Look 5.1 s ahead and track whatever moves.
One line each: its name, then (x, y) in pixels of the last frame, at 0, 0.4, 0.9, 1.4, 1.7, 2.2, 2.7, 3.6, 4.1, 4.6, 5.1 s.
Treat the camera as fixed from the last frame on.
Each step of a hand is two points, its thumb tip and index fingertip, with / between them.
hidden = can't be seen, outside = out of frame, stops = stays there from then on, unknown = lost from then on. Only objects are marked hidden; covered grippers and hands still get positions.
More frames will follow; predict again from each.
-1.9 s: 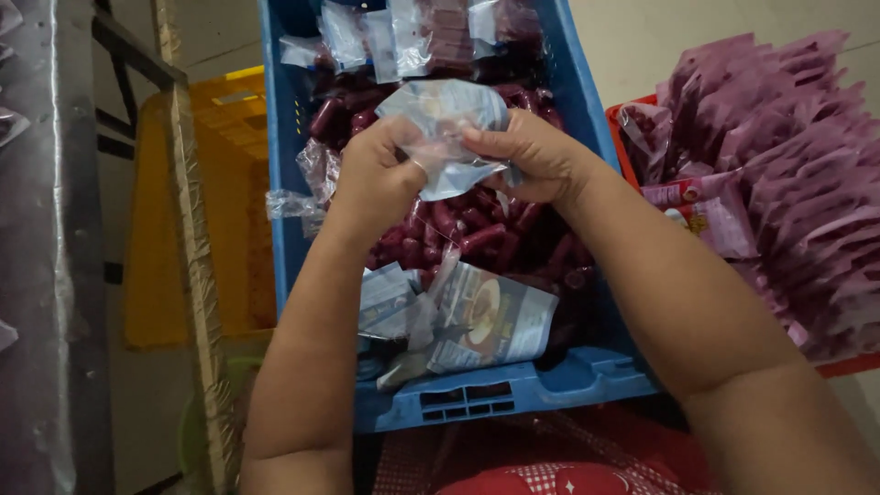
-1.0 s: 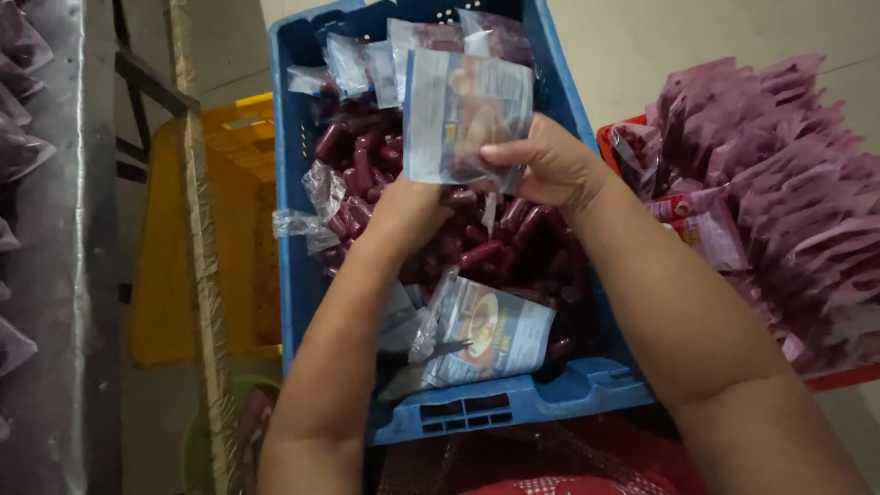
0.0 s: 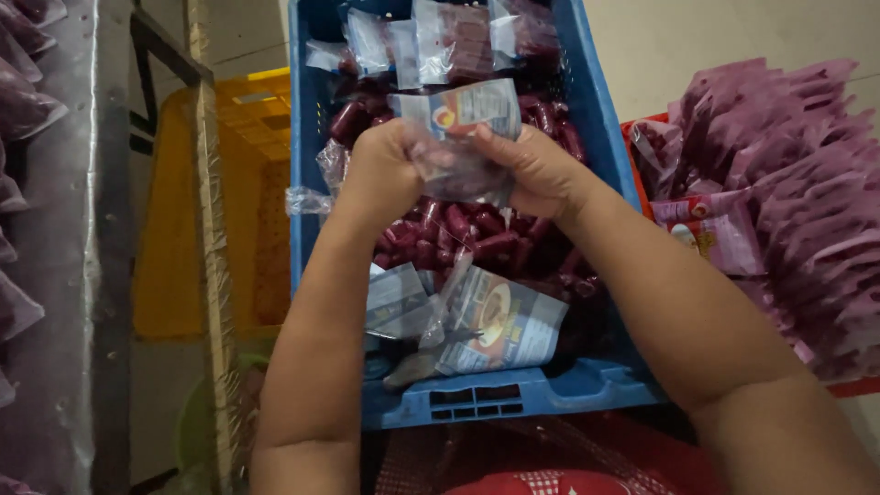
blue printed plastic pouch: (461, 135) (523, 83) (514, 79) (499, 100) (462, 149) (471, 148) (548, 81) (541, 64) (489, 113) (483, 128) (520, 109)
dark red sausage: hidden hidden hidden (403, 123) (442, 146) hidden hidden hidden hidden hidden hidden
left hand: (457, 156)/(445, 156) (467, 93)/(465, 89) (470, 174)/(472, 156) (407, 136)/(404, 120) (452, 163)/(436, 151) (445, 151)/(437, 159) (457, 104)/(444, 72) (449, 107)/(447, 92) (425, 97)/(413, 78) (467, 118)/(449, 124) (512, 99)/(481, 101)
right hand: (474, 128)/(460, 132) (529, 83)/(520, 77) (577, 48)/(515, 66) (546, 68)/(496, 90) (468, 128)/(462, 140) (470, 125)/(467, 132) (592, 51)/(562, 52) (624, 30)/(556, 42) (555, 59)/(495, 76) (495, 93)/(487, 102) (539, 73)/(510, 78)

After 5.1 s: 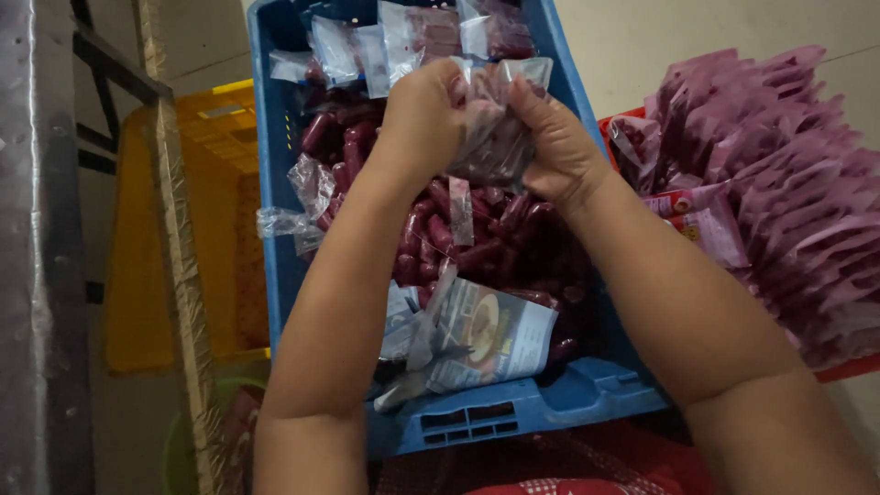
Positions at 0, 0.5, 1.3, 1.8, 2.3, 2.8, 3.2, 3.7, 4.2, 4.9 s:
blue printed plastic pouch: (495, 117) (525, 87) (513, 95) (475, 133) (458, 161) (453, 161) (458, 162) (461, 163) (466, 162) (467, 173)
left hand: (487, 105)/(454, 110) (519, 61)/(490, 79) (450, 147)/(439, 140) (416, 148)/(418, 134) (424, 162)/(423, 151) (407, 169)/(413, 172) (424, 157)/(417, 163) (427, 169)/(420, 156) (417, 163)/(412, 165) (408, 175)/(402, 184)
right hand: (512, 80)/(483, 84) (561, 49)/(522, 56) (622, 33)/(512, 44) (536, 77)/(463, 98) (453, 129)/(442, 129) (441, 135)/(436, 141) (447, 137)/(440, 138) (454, 140)/(447, 135) (461, 142)/(457, 131) (463, 156)/(466, 152)

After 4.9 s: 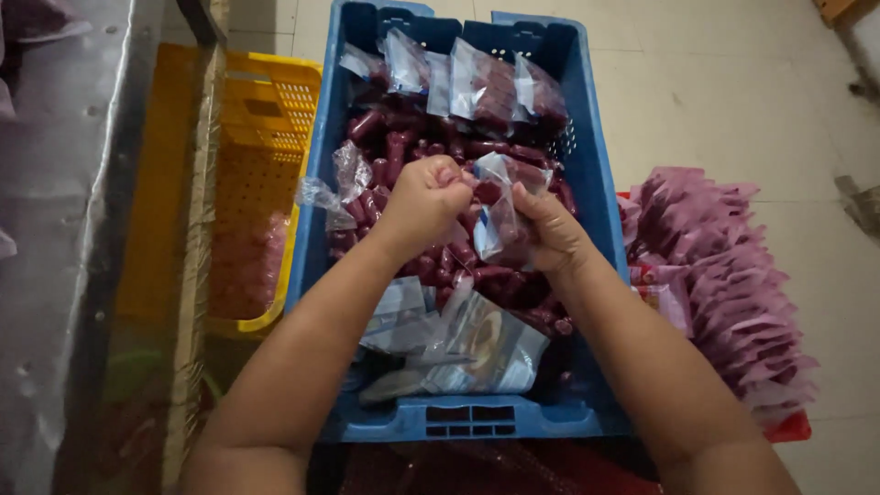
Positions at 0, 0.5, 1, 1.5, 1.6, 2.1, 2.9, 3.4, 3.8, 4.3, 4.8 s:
blue printed plastic pouch: (506, 206) (497, 215) (489, 214) (488, 217) (487, 216) (494, 212) (529, 185) (521, 191) (501, 183) (515, 184) (514, 174)
clear sausage casing strip: (451, 176) (454, 188) (449, 187) (444, 186) (439, 182) (422, 165) (256, 198) hidden hidden hidden hidden
left hand: (470, 193)/(465, 198) (459, 187)/(458, 191) (452, 186)/(448, 186) (442, 178)/(440, 185) (442, 179)/(435, 185) (390, 148)/(373, 153) (238, 210)/(253, 209) (234, 220)/(243, 215) (312, 168)/(303, 140) (501, 234)/(481, 202) (499, 204)/(484, 178)
right hand: (509, 191)/(509, 188) (494, 200)/(492, 191) (488, 200)/(486, 189) (483, 199)/(484, 191) (483, 200)/(484, 191) (494, 190)/(492, 186) (578, 154)/(537, 149) (561, 158)/(530, 154) (556, 152)/(511, 151) (576, 154)/(509, 149) (571, 151)/(517, 135)

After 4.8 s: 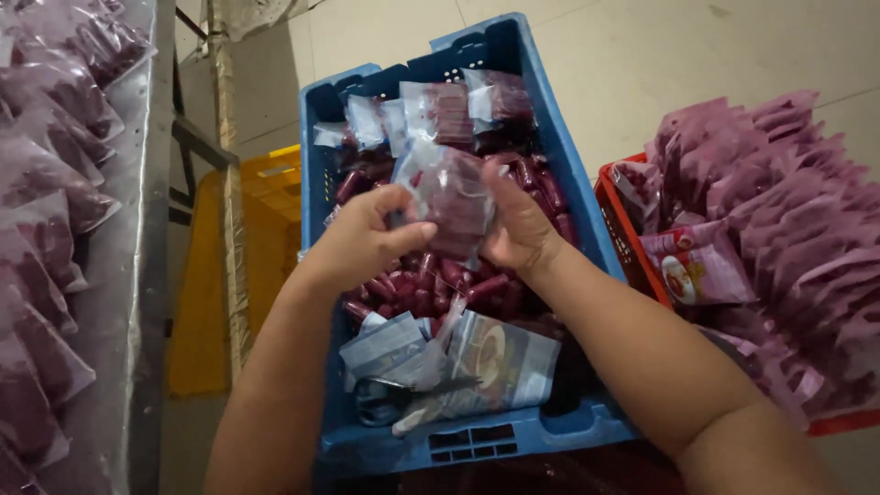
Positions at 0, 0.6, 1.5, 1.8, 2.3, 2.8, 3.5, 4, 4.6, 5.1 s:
blue printed plastic pouch: (447, 197) (446, 186) (373, 202) (344, 219) (387, 71) (347, 123) (339, 135) (333, 143) stops
blue printed plastic pouch: (500, 363) (500, 363) (500, 363) (500, 363) (500, 363) (500, 363) (502, 364) (403, 214) (443, 185) (452, 183)
left hand: (434, 231)/(416, 211) (410, 199)/(391, 183) (376, 167)/(372, 175) (354, 192)/(344, 204) (338, 35)/(331, 58) (353, 140)/(347, 126) (490, 331)/(489, 307) (363, 217)/(368, 214) (438, 236)/(430, 229) (436, 198)/(439, 200)
right hand: (493, 156)/(448, 156) (481, 158)/(451, 159) (503, 147)/(464, 169) (527, 151)/(507, 162) (529, 158)/(515, 161) (507, 160)/(493, 161) (470, 173)/(473, 171) (493, 143)/(484, 155) (461, 193)/(463, 193) (464, 172)/(483, 188)

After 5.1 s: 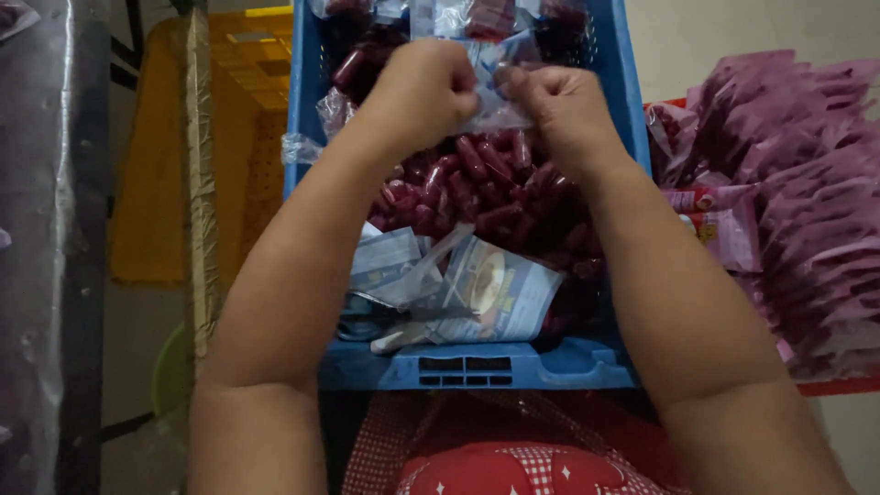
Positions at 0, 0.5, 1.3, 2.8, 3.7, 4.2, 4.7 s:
blue printed plastic pouch: (492, 83) (505, 93) (479, 125) (449, 101) (428, 107) (480, 52) (506, 53)
left hand: (465, 100)/(468, 104) (373, 165)/(385, 143) (484, 147)/(475, 131) (447, 145)/(432, 137) (419, 127)/(418, 131) (329, 113)/(325, 103) (399, 152)/(385, 149)
right hand: (511, 71)/(525, 98) (544, 73)/(528, 34) (486, 93)/(470, 79) (482, 104)/(482, 109) (473, 107)/(457, 96) (504, 81)/(507, 65) (515, 94)/(518, 71)

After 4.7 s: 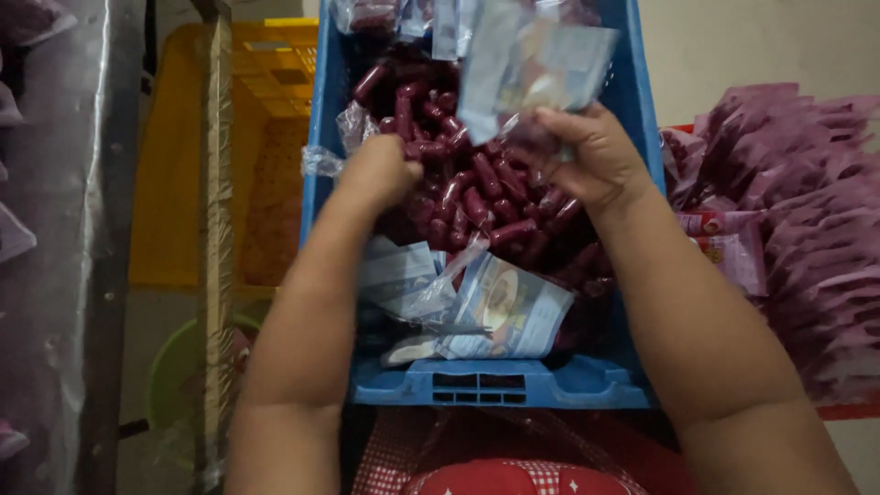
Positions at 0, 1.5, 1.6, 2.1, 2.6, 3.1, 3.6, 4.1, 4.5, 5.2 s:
blue printed plastic pouch: (533, 76) (503, 97) (500, 100) (476, 120) (549, 79) (584, 62) (559, 68) (512, 107) (503, 117) (591, 76)
dark red sausage: hidden (417, 126) (411, 117) (449, 143) hidden hidden hidden hidden hidden hidden
dark red sausage: hidden hidden hidden hidden hidden hidden hidden (431, 89) (476, 112) (567, 56)
left hand: (416, 165)/(401, 161) (410, 140)/(401, 122) (407, 134)/(401, 113) (451, 148)/(448, 141) (447, 61)/(427, 35) (450, 90)/(445, 91) (435, 96)/(429, 88) (432, 91)/(431, 62) (491, 126)/(475, 103) (539, 60)/(544, 45)
right hand: (538, 115)/(541, 93) (515, 128)/(503, 100) (512, 131)/(496, 102) (495, 138)/(477, 121) (573, 78)/(554, 73) (650, 50)/(585, 48) (619, 48)/(554, 53) (566, 71)/(517, 81) (533, 85)/(497, 104) (611, 52)/(566, 49)

